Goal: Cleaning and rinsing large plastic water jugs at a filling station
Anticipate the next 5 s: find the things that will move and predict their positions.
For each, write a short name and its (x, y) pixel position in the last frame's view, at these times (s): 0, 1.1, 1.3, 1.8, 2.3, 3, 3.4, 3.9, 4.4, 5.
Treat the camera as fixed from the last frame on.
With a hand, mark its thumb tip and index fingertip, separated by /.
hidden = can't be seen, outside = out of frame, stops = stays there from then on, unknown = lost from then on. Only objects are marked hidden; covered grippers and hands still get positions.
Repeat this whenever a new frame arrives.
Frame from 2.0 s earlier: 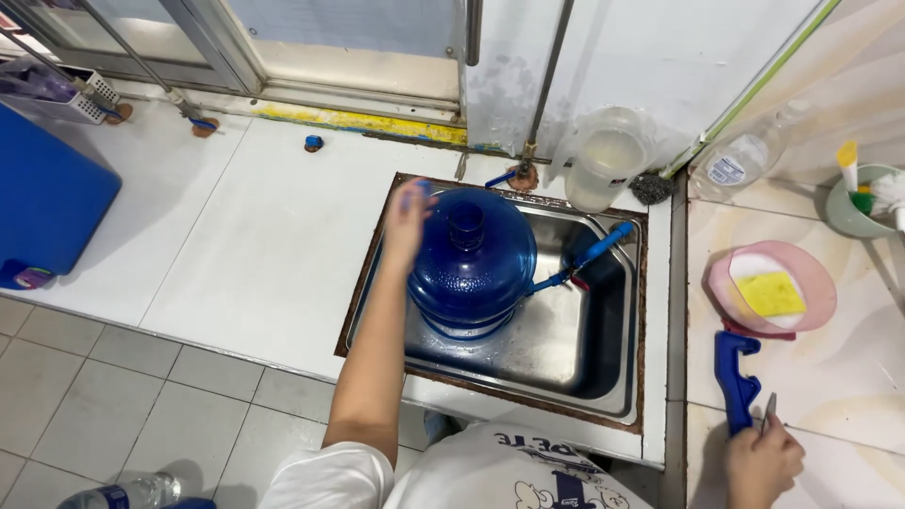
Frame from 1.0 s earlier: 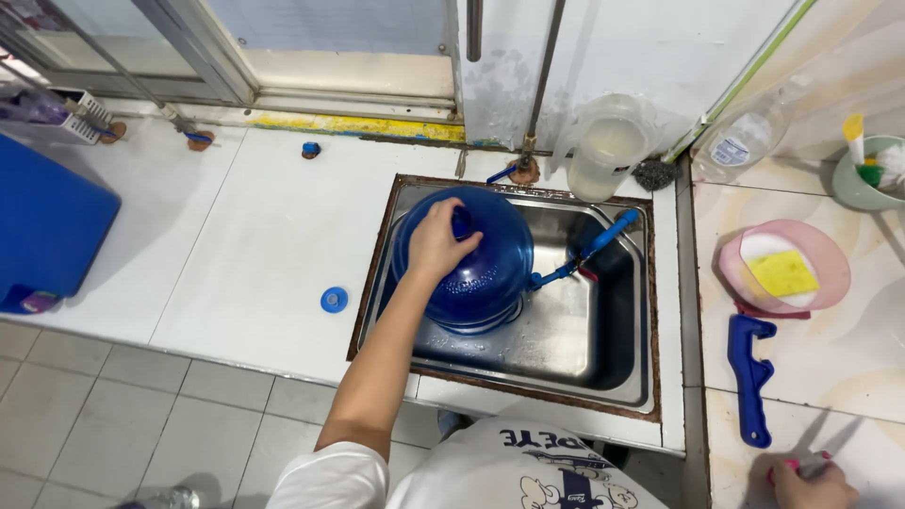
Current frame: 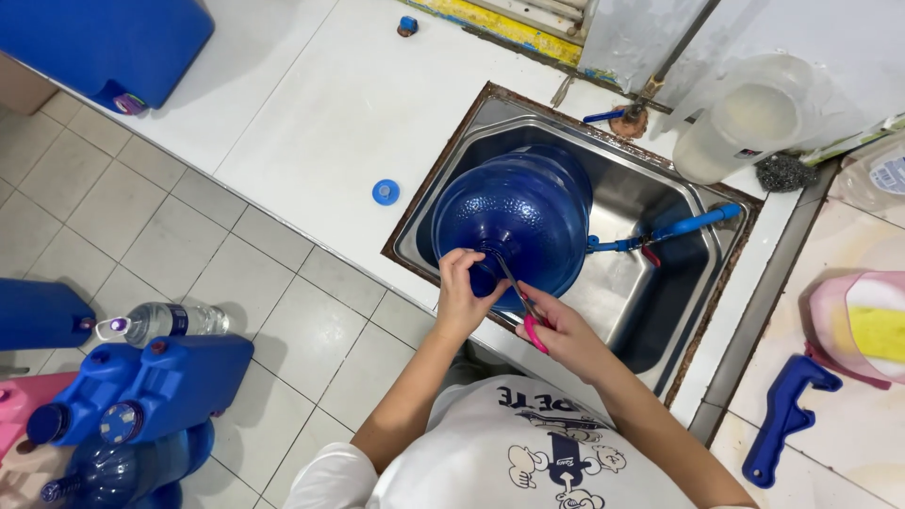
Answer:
large round blue water jug: (512, 226) (529, 234) (528, 235) (525, 229) (532, 218) (544, 189) (532, 182) stops
pink-handled scissors: (526, 307) (584, 315) (591, 314) (589, 314) (636, 318) (765, 498) (869, 478) stops
left hand: (507, 281)/(480, 258) (540, 297)/(520, 274) (536, 293)/(519, 269) (533, 288)/(517, 260) (544, 256)/(537, 212) (567, 176)/(539, 126) (546, 167)/(526, 134) (541, 161)/(520, 135) (545, 161)/(529, 151) (538, 163)/(533, 165)
right hand: (522, 331)/(518, 288) (558, 339)/(541, 290) (552, 330)/(540, 282) (534, 324)/(544, 314) (565, 305)/(574, 286) (716, 508)/(746, 475) (614, 269)/(631, 233) (541, 164)/(559, 129) (544, 164)/(567, 138) (552, 182)/(565, 141)

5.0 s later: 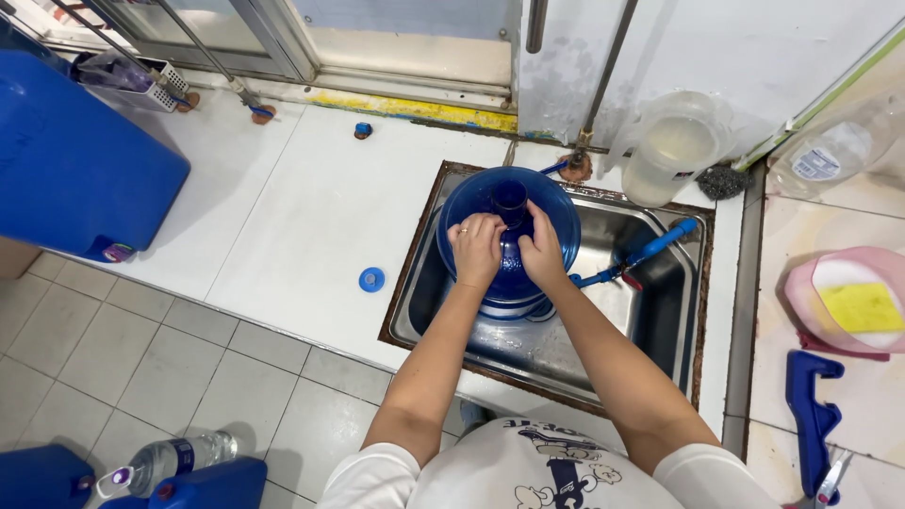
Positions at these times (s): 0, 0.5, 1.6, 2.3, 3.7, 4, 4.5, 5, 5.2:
purple and clear plastic neck seal: hidden hidden (370, 242) (530, 343) hidden hidden hidden hidden hidden
left hand: (506, 226)/(503, 229) (499, 221)/(501, 227) (370, 259)/(377, 260) (529, 321)/(515, 310) (528, 226)/(530, 220) (525, 223)/(523, 213) (522, 210)/(520, 195) (533, 204)/(530, 191) (542, 197)/(542, 188)
right hand: (524, 238)/(526, 200) (519, 240)/(520, 201) (524, 252)/(534, 200) (537, 370)/(534, 346) (562, 314)/(555, 310) (559, 186)/(549, 160) (557, 186)/(535, 171) (531, 143)/(531, 143) (479, 164)/(476, 167)

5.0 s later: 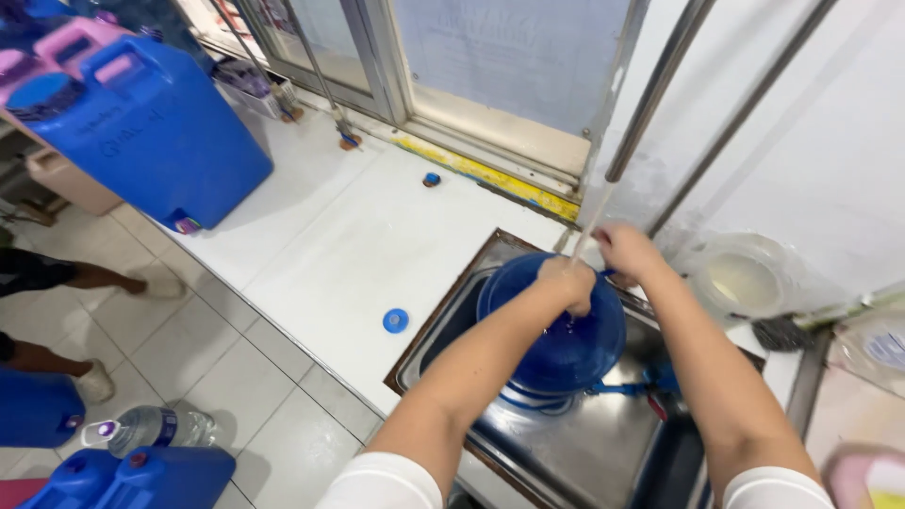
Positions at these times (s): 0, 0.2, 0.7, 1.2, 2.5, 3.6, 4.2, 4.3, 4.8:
large round blue water jug: (554, 329) (562, 328) (550, 326) (543, 327) (543, 343) (512, 321) (514, 312) (520, 311) (506, 310)
yellow and green sponge: outside outside outside outside hidden (588, 398) (532, 407) (520, 394) (519, 399)
left hand: (580, 304)/(579, 288) (591, 300)/(593, 290) (583, 283)/(580, 283) (584, 274)/(568, 282) (588, 301)/(578, 298) (467, 288)/(471, 270) (496, 259)/(495, 249) (501, 238)/(489, 238) (502, 276)/(508, 256)
right hand: (593, 241)/(593, 239) (537, 252)/(534, 252) (544, 230)/(542, 240) (595, 277)/(599, 262) (575, 296)/(579, 271) (581, 385)/(587, 380) (558, 364)/(577, 363) (538, 372)/(553, 377) (554, 364)/(546, 353)

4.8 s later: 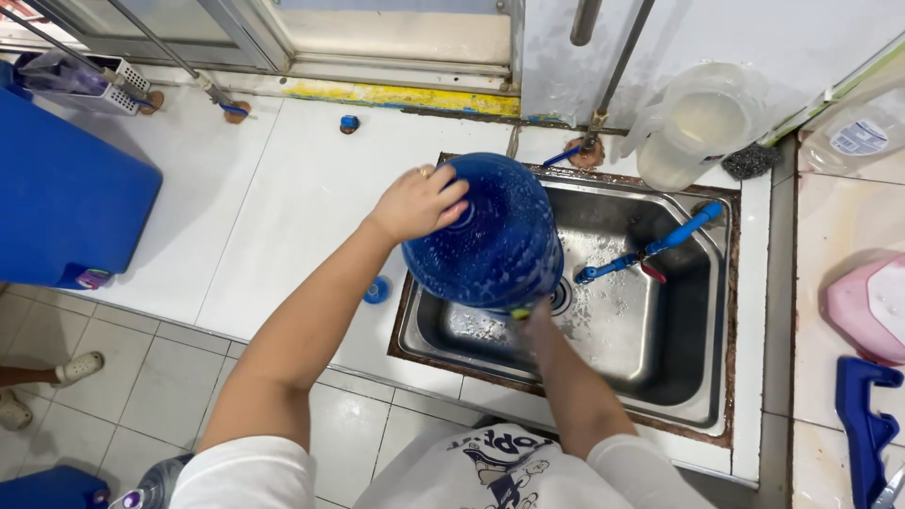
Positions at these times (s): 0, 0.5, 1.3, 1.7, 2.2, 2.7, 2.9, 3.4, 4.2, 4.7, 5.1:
large round blue water jug: (484, 235) (505, 239) (523, 243) (511, 240) (513, 241) (498, 226) (495, 234) (522, 235) (522, 241) (522, 232) (523, 231)
yellow and green sponge: (523, 311) (584, 206) (455, 189) (543, 208) (550, 236) (522, 247) (576, 248) (614, 295) hidden hidden hidden
left hand: (467, 201)/(465, 178) (547, 182)/(519, 175) (549, 176)/(530, 188) (539, 153)/(532, 122) (560, 194)/(555, 185) (484, 169)/(468, 167) (455, 215)/(445, 188) (517, 179)/(482, 166) (538, 184)/(530, 180) (545, 168)/(539, 168) (553, 160)/(549, 162)
right hand: (544, 265)/(532, 258) (557, 219)/(564, 195) (466, 275)/(468, 250) (557, 178)/(541, 176) (542, 226)/(556, 206) (511, 257)/(512, 234) (576, 254)/(580, 240) (629, 276)/(619, 278) (578, 187)/(553, 157) (576, 184)/(553, 171) (561, 136)/(563, 140)

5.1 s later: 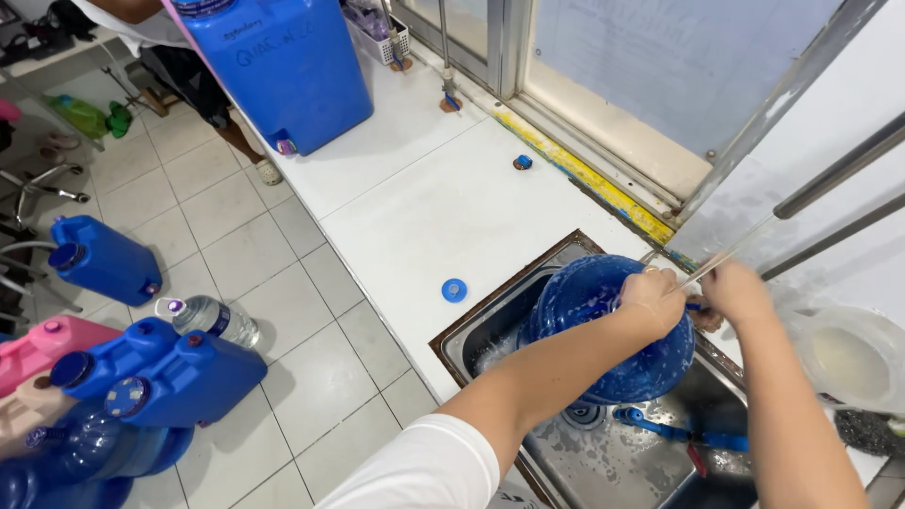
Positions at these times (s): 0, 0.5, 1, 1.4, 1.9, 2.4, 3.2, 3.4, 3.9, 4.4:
large round blue water jug: (608, 329) (613, 340) (621, 346) (631, 349) (631, 356) (619, 343) (562, 276) (568, 290) (622, 330) (597, 317)
left hand: (676, 292)/(670, 292) (672, 315)/(655, 300) (671, 315)/(654, 291) (674, 319)/(663, 291) (685, 347)/(683, 313) (672, 324)/(668, 285) (512, 161)/(475, 162) (542, 188)/(503, 175) (665, 320)/(663, 292) (620, 246)/(601, 223)
right hand: (694, 280)/(694, 284) (642, 264)/(640, 268) (634, 295)/(637, 275) (638, 287)/(630, 269) (633, 292)/(629, 282) (633, 279)/(633, 266) (623, 280)/(616, 292) (618, 257)/(621, 265) (636, 266)/(631, 263) (628, 264)/(621, 265)

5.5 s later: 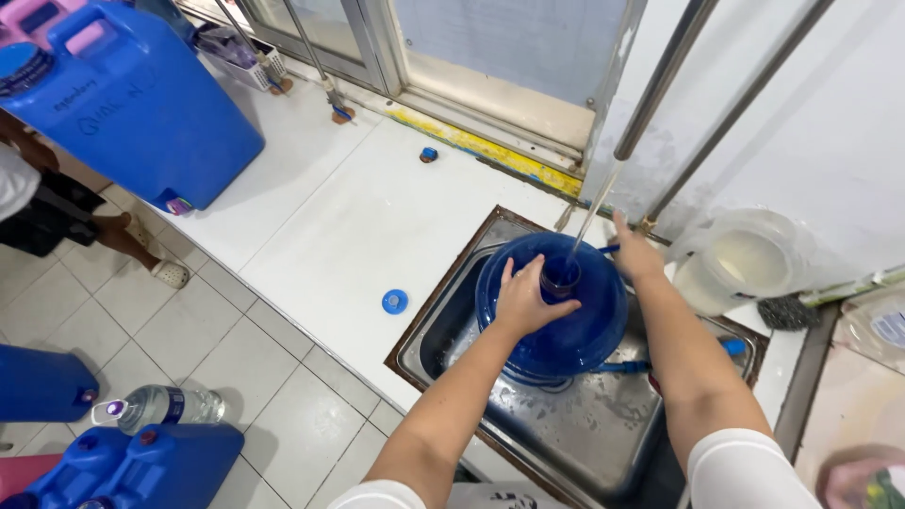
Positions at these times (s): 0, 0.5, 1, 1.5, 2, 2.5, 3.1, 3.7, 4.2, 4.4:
large round blue water jug: (554, 308) (559, 299) (552, 294) (545, 295) (552, 302) (555, 336) (541, 311) stops
clear dish soap bottle: (880, 325) (880, 325) (880, 325) (880, 325) (857, 321) (634, 309) (665, 261) (675, 252) stops
left hand: (577, 308)/(543, 262) (580, 300)/(548, 260) (574, 292)/(543, 247) (571, 289)/(526, 250) (562, 281)/(544, 236) (629, 286)/(586, 276) (546, 294)/(529, 264) (547, 306)/(529, 267) stops
right hand: (613, 241)/(612, 213) (611, 238)/(620, 235) (605, 251)/(599, 233) outside (818, 323)/(886, 319) (618, 335)/(639, 287) (653, 278)/(629, 240) (653, 255)/(622, 233) (653, 258)/(624, 234) (655, 268)/(623, 238)

